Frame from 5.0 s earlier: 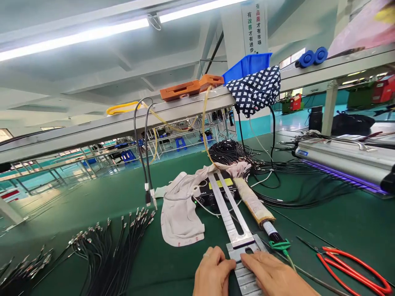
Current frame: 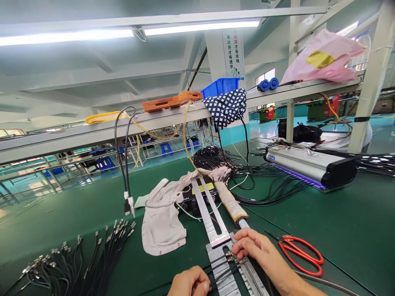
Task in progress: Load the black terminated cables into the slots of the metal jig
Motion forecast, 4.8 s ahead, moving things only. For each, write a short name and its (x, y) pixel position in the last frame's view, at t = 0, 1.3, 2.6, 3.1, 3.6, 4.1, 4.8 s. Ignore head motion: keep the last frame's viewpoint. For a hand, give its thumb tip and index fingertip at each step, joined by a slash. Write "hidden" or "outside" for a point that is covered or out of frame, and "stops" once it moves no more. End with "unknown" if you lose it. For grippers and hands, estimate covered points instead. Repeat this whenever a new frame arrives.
bundle of black terminated cables: hidden (215, 269) (215, 275) (217, 273) (218, 271) (169, 294) outside
right hand: (238, 237)/(235, 242) (238, 257)/(232, 259) (240, 240)/(234, 240) (241, 238)/(236, 241) (242, 248)/(235, 250) (242, 269)/(231, 267) (246, 290)/(227, 285)

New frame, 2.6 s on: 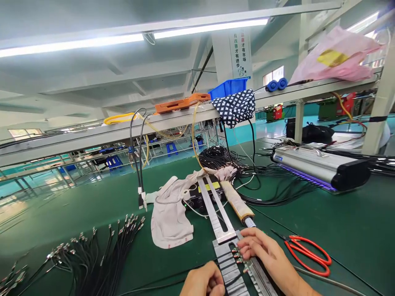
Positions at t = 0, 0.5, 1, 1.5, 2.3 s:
bundle of black terminated cables: (222, 267) (224, 266) (225, 265) (180, 282) (177, 292)
right hand: (247, 236)/(240, 236) (248, 234)/(243, 237) (249, 244)/(242, 245) (249, 263)/(238, 260) (253, 282)/(234, 277)

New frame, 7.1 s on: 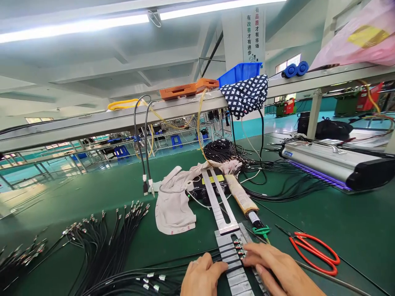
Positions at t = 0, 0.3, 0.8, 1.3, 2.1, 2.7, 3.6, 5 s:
single black terminated cable: hidden hidden hidden hidden hidden outside (242, 283) (239, 287)
left hand: (206, 274)/(226, 269) (213, 272)/(231, 274) (225, 273)/(226, 271) (227, 281)/(230, 269) (224, 278)/(237, 277) outside (232, 288)/(238, 287) (241, 282)/outside
right hand: (261, 265)/(244, 251) (260, 278)/(235, 258) (250, 268)/(234, 256) (251, 242)/(241, 228) (256, 249)/(245, 238) (252, 288)/outside (247, 271)/(254, 293) (244, 287)/outside

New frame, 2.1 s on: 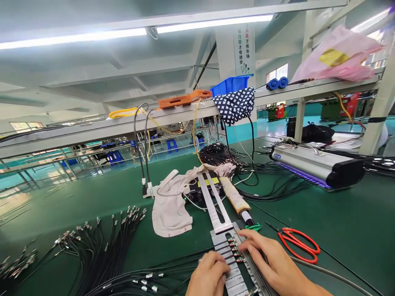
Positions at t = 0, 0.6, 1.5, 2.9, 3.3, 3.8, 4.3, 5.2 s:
single black terminated cable: hidden (238, 289) (235, 274) (232, 277) (232, 278) (235, 277) (230, 275) (234, 283)
left hand: (219, 272)/(231, 270) outside (226, 280)/(232, 279) (233, 270)/(232, 290) (233, 274)/(234, 288) (231, 280)/(233, 295) (223, 264)/(230, 281) (232, 284)/(234, 295)
right hand: (247, 242)/(237, 233) (243, 276)/(246, 289) (239, 262)/(245, 282) (236, 276)/(245, 292) (234, 274)/(245, 288) (235, 275)/(247, 290) (239, 268)/(249, 282) (237, 273)/(247, 291)

